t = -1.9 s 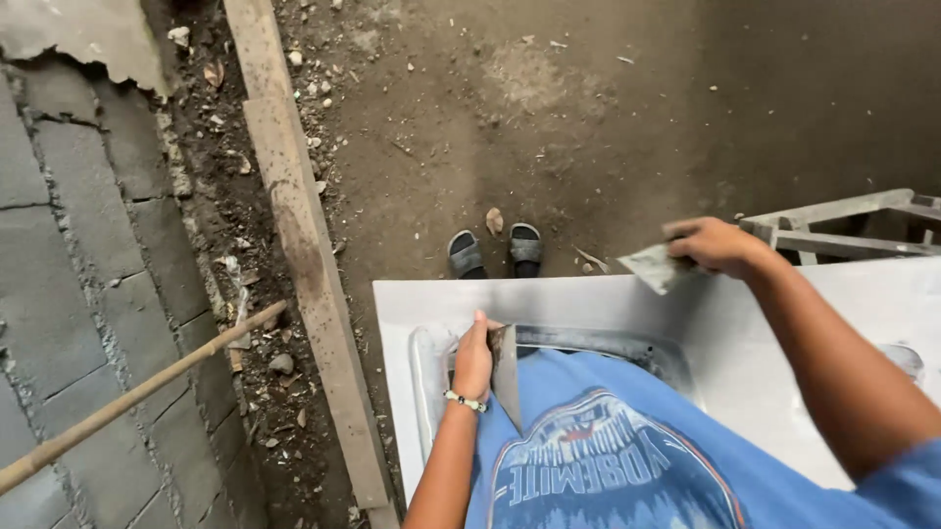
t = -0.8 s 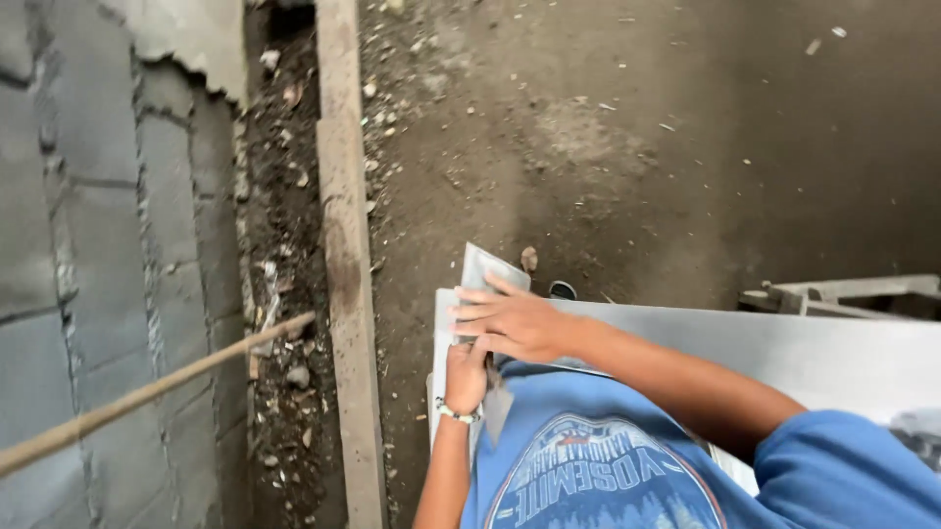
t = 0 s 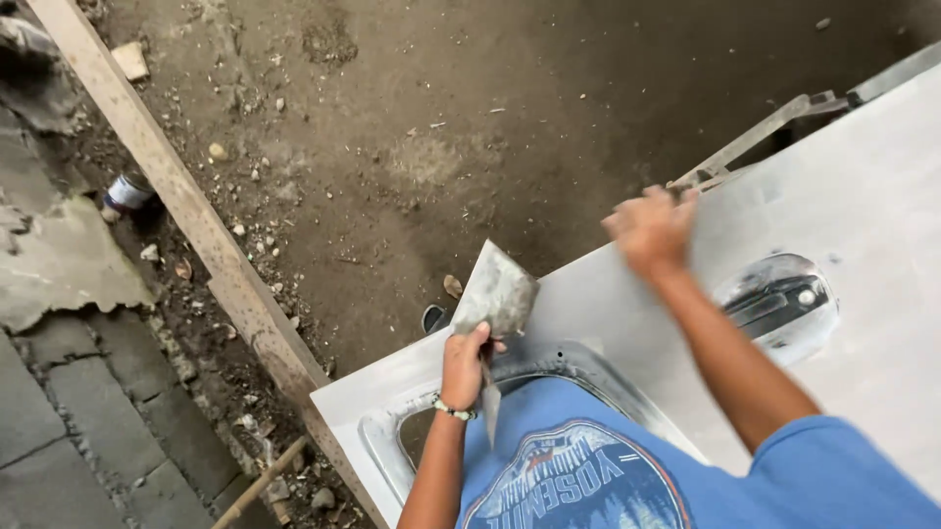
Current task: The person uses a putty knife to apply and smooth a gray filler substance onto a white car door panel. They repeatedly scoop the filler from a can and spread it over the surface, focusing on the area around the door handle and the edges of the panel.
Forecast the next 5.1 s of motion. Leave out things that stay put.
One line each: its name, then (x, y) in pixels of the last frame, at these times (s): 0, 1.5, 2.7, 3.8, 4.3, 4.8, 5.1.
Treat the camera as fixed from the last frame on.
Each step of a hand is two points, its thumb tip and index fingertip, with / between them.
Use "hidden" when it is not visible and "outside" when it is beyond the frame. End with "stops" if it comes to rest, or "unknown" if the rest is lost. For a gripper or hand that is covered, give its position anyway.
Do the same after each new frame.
metal putty knife: (491, 404) hidden (714, 515) (749, 478) (765, 500) outside (782, 520)
metal putty knife: (497, 292) (627, 441) (733, 476) (770, 473) (787, 494) (779, 515) (804, 512)
left hand: (482, 328)/(500, 348) (589, 462)/(593, 485) (717, 457)/(702, 446) unknown
right hand: (610, 222)/(619, 212) (689, 455)/(642, 431) (760, 495)/(750, 468) (768, 497)/(752, 488) (786, 516)/(771, 505) outside/(776, 528) (810, 528)/(795, 524)

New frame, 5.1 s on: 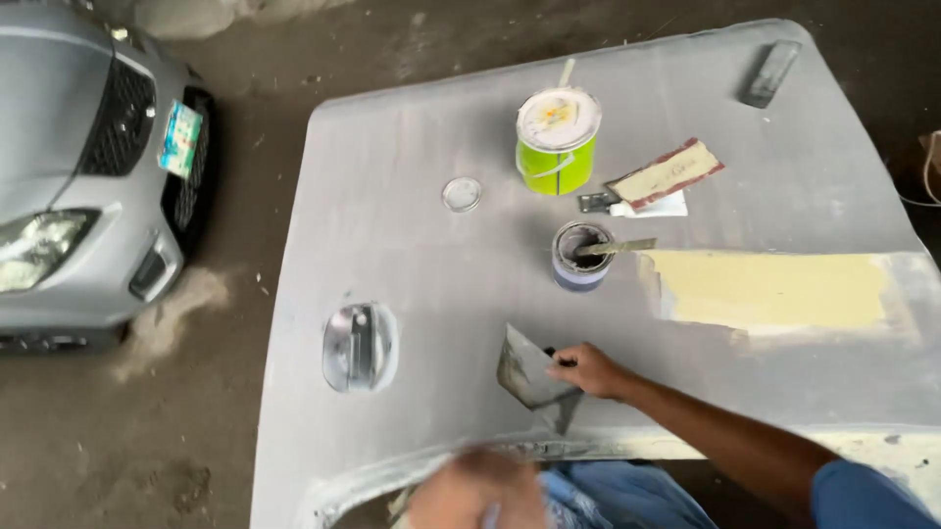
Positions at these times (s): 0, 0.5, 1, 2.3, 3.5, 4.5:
metal putty knife: (532, 391) (527, 398) (421, 400) outside outside outside
metal putty knife: (538, 366) (520, 355) (484, 379) outside outside outside
left hand: (527, 428)/(522, 426) (504, 358)/(480, 344) (438, 396)/(424, 377) outside outside outside
right hand: (550, 370)/(557, 375) (534, 362)/(533, 368) (488, 374)/(477, 341) outside outside outside

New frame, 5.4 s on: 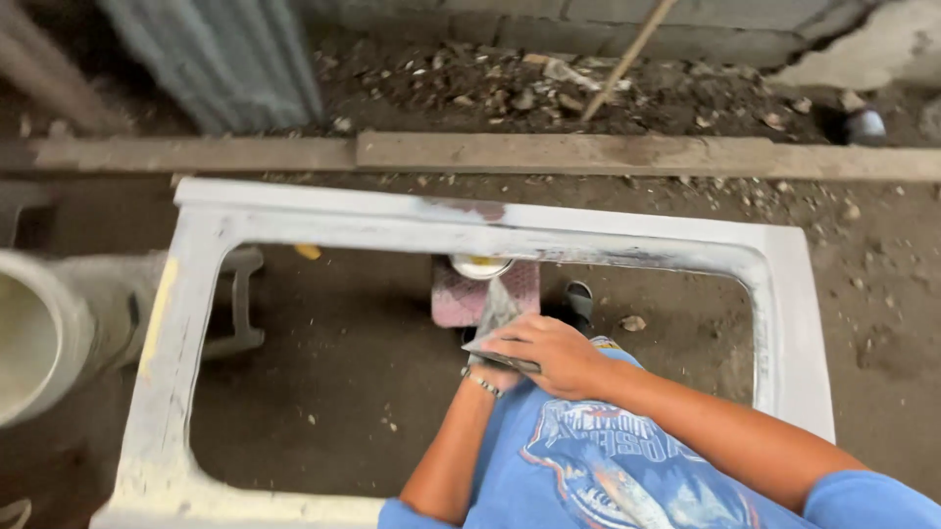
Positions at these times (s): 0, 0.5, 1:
metal putty knife: (497, 309) (585, 297) (649, 286)
metal putty knife: (501, 359) (617, 266) (676, 272)
left hand: (519, 330)/(537, 323) (582, 291)/(594, 298) (641, 293)/(654, 298)
right hand: (520, 358)/(488, 336) (619, 263)/(613, 260) (740, 251)/(776, 221)

